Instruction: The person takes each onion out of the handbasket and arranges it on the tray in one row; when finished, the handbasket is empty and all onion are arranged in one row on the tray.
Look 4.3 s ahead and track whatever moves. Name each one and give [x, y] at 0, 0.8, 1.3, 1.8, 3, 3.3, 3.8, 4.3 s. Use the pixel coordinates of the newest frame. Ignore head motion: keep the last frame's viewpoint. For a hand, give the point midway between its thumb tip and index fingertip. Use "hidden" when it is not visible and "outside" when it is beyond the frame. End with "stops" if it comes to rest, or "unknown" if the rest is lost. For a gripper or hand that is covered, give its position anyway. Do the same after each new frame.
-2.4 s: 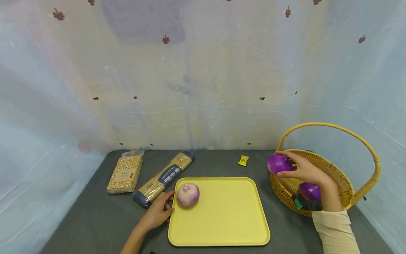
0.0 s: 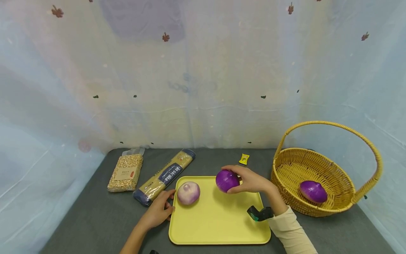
purple onion: [227, 181] [221, 187] [219, 189] [218, 190] stops
right hand: [222, 181] [216, 188] [214, 189] [213, 191] [212, 190] [212, 191] [215, 187] [228, 175]

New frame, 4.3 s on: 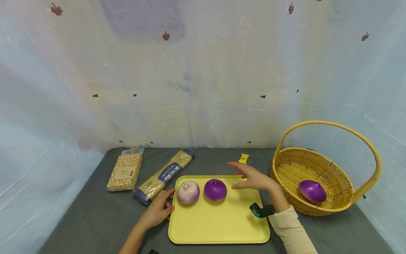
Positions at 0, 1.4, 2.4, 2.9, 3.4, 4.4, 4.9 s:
right hand: [228, 175] [265, 166] [275, 162] [282, 157] [287, 157] [295, 158] [297, 160]

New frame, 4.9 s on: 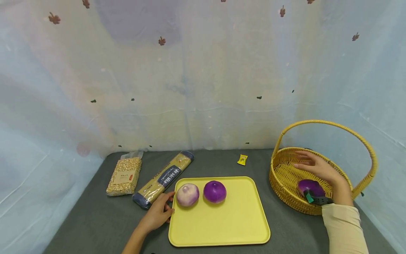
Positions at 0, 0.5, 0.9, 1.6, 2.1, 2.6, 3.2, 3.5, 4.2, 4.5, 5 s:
right hand: [295, 159] [299, 162] [298, 167] [297, 175] [297, 178] [296, 180] [297, 184] [297, 184] [296, 182] [295, 188] [298, 186]

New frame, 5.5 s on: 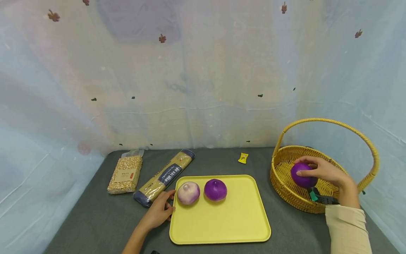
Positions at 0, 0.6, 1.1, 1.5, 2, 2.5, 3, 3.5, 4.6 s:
purple onion: [304, 175] [292, 170] [277, 170] [268, 172] [260, 176] [256, 180] [249, 185] [246, 188] [244, 189]
right hand: [296, 169] [284, 163] [269, 166] [260, 167] [251, 172] [247, 176] [240, 181] [236, 185] [233, 185]

